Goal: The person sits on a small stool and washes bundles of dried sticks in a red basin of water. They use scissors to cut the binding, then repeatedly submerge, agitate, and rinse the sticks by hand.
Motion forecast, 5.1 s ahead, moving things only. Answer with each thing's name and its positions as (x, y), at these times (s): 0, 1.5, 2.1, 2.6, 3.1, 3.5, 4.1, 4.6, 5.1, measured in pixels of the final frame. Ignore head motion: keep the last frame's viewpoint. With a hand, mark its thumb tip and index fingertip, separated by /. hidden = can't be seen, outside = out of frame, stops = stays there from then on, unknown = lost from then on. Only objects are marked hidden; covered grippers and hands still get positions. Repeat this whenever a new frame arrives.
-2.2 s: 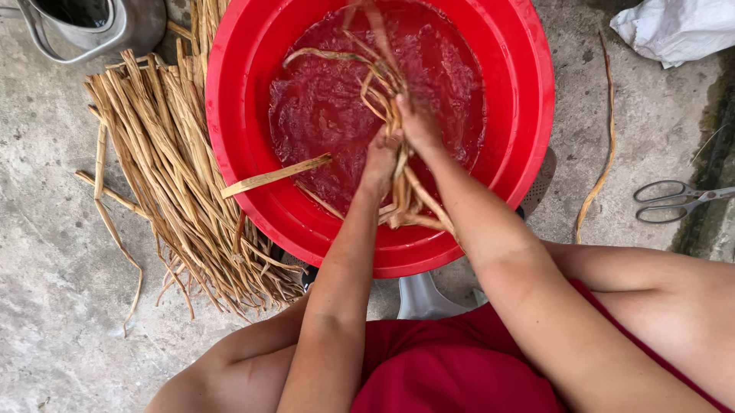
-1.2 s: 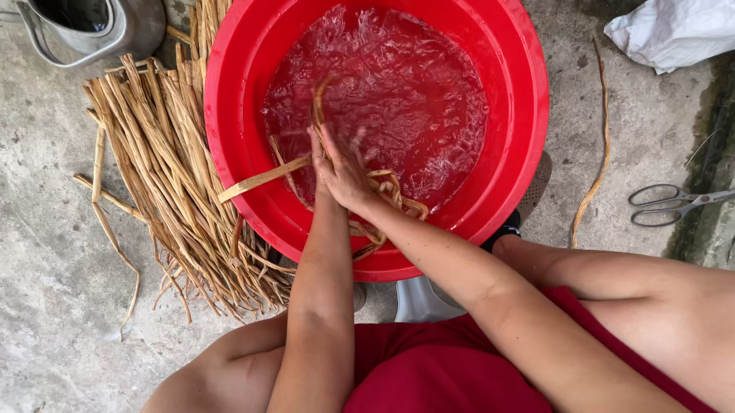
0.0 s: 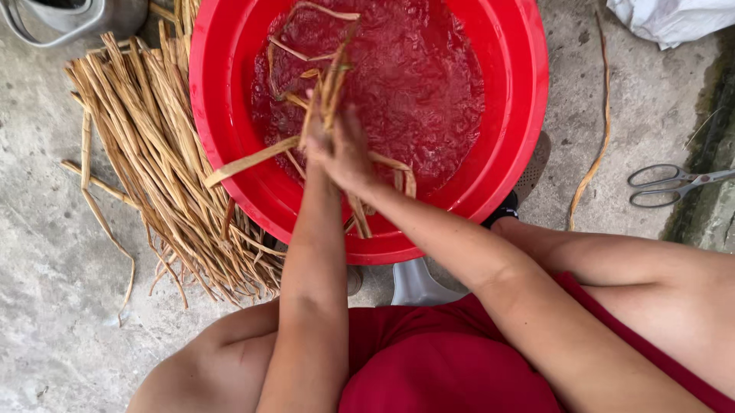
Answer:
bundle of dried sticks: (333, 126) (362, 105) (371, 93) (386, 82) (387, 98) (386, 99) (382, 99) (380, 92) (384, 98)
left hand: (294, 92)/(335, 72) (375, 111)/(368, 109) (355, 100)/(345, 59) (339, 109)/(343, 94) (394, 124)/(390, 94) (410, 115)/(406, 100) (411, 131)/(407, 113) (385, 118)/(385, 99) (394, 119)/(389, 99)
right hand: (303, 122)/(310, 82) (381, 95)/(375, 100) (390, 82)/(390, 70) (423, 49)/(418, 40) (406, 57)/(397, 45) (389, 70)/(368, 77) (378, 96)/(379, 89) (385, 92)/(388, 89) (394, 82)/(390, 81)

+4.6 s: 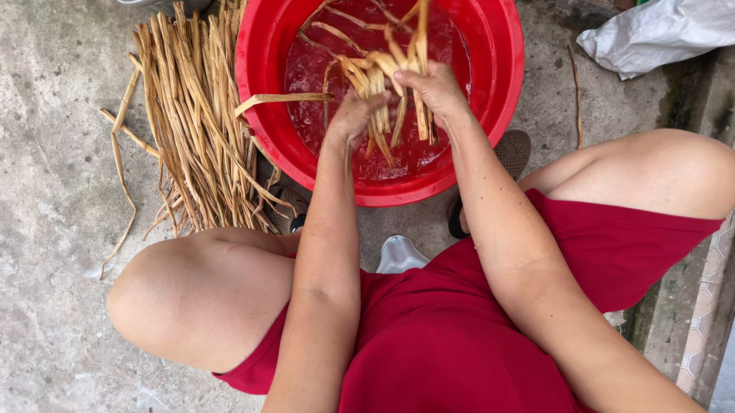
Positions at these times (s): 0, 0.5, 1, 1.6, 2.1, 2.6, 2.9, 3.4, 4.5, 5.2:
bundle of dried sticks: (390, 71) (393, 76) (385, 75) (392, 77) (402, 74) (385, 88) (366, 98) (397, 55) (473, 65) (374, 26)
left hand: (392, 92)/(394, 81) (400, 92)/(397, 82) (387, 81)/(383, 78) (412, 97)/(413, 88) (357, 79)/(375, 84) (310, 59)/(328, 55) (303, 58)/(325, 62) (358, 118)/(357, 125) (282, 85)/(293, 85) (359, 121)/(357, 130)
right hand: (395, 70)/(397, 72) (403, 60)/(399, 64) (386, 81)/(386, 81) (396, 60)/(392, 75) (393, 92)/(393, 88) (378, 125)/(379, 117) (356, 141)/(356, 133) (431, 99)/(426, 101) (555, 92)/(546, 74) (396, 128)/(395, 124)

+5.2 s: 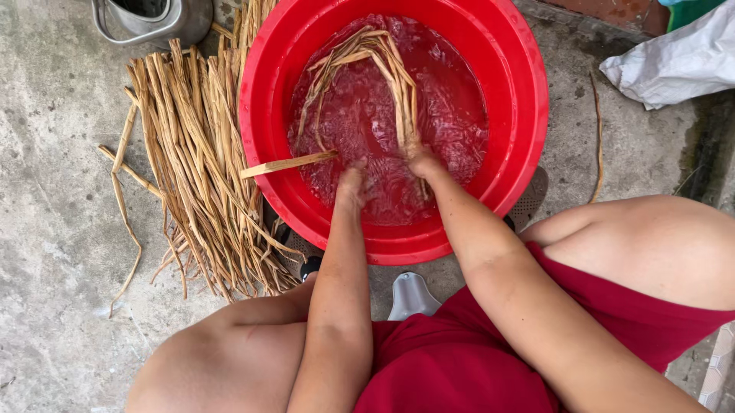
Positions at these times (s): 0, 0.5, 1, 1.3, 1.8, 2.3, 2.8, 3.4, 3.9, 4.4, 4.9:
bundle of dried sticks: (381, 52) (413, 68) (412, 73) (404, 91) (316, 100) (284, 90) (324, 110) (399, 175) (323, 124) (389, 161) (356, 107)
left hand: (367, 152)/(364, 157) (367, 126)/(399, 132) (404, 145)/(401, 164) (391, 170)/(372, 184) (206, 181)/(217, 196) (281, 128)/(275, 131) (339, 154)/(323, 174) (355, 251)/(337, 245) (326, 196)/(304, 202) (345, 233)/(326, 226) (401, 209)/(394, 194)
right hand: (406, 157)/(404, 151) (371, 128)/(365, 139) (379, 130)/(376, 129) (385, 85)/(389, 89) (467, 79)/(455, 78) (338, 128)/(337, 131) (340, 140)/(318, 138) (460, 88)/(446, 91) (311, 161)/(299, 157) (474, 89)/(454, 87) (363, 161)/(363, 153)

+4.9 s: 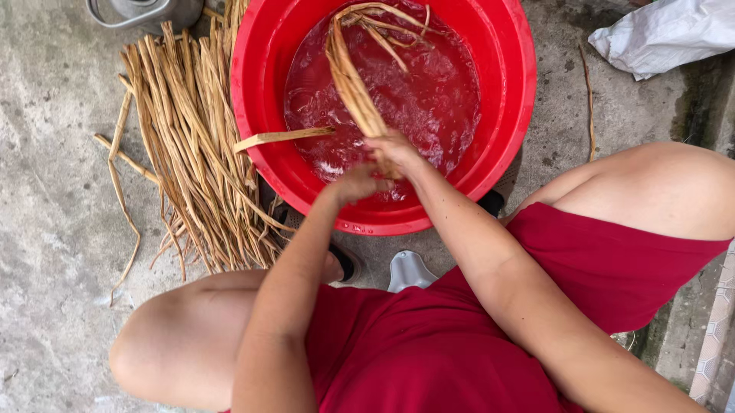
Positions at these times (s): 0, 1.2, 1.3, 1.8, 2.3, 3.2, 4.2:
bundle of dried sticks: (350, 83) (397, 65) (438, 33) (499, 82) (615, 157) (611, 142) (500, 171)
left hand: (398, 184)/(392, 171) (293, 11)/(306, 13) (294, 11)/(305, 12) outside unknown
right hand: (359, 137)/(359, 131) (494, 104)/(509, 100) (598, 70)/(616, 74) (627, 164)/(628, 169) (551, 182)/(543, 179) (511, 172)/(512, 188) (408, 80)/(399, 61)

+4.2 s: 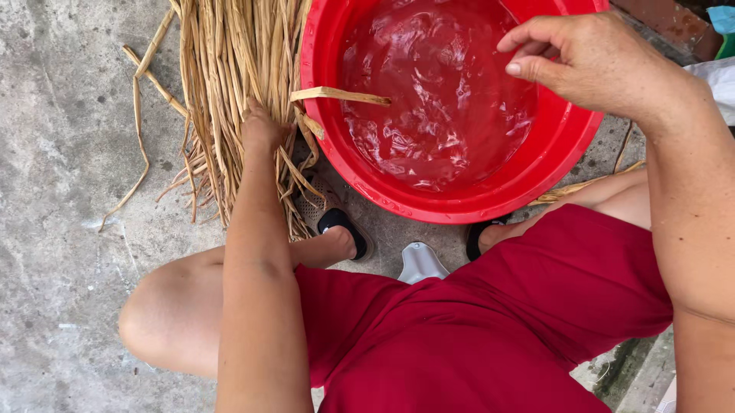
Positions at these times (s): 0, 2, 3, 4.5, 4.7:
bundle of dried sticks: (247, 75) (413, 50) (424, 79) (444, 74) (401, 63)
single bent dried stalk: (339, 94) (339, 94) (344, 79) (353, 56) (353, 56)
left hand: (307, 125)/(245, 88) (414, 35)/(406, 30) (307, 71)/(298, 69) (433, 84)/(449, 91) (379, 70)/(405, 77)

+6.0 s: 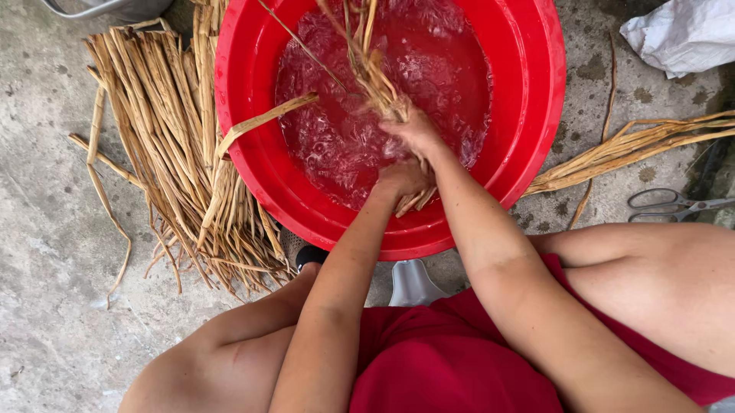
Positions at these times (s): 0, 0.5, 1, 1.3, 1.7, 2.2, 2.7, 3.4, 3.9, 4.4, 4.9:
bundle of dried sticks: (385, 98) (351, 108) (341, 116) (380, 114) (403, 132) (352, 152) (349, 155) (359, 171) (367, 192) (379, 192) (396, 156)
left hand: (442, 174)/(417, 170) (328, 89)/(359, 87) (327, 97)/(360, 86) (381, 97)/(400, 100) (447, 180)/(432, 169) (334, 110)/(362, 88) (340, 100)/(364, 90) (357, 97)/(370, 89) (327, 104)/(360, 72) (342, 105)/(368, 88) (342, 61)/(365, 73)
right hand: (379, 117)/(393, 105) (333, 119)/(344, 89) (333, 116)/(342, 79) (380, 90)/(383, 84) (377, 118)/(405, 98) (329, 118)/(348, 90) (334, 116)/(330, 106) (342, 117)/(339, 91) (341, 117)/(330, 87) (352, 112)/(344, 83) (456, 64)/(440, 75)

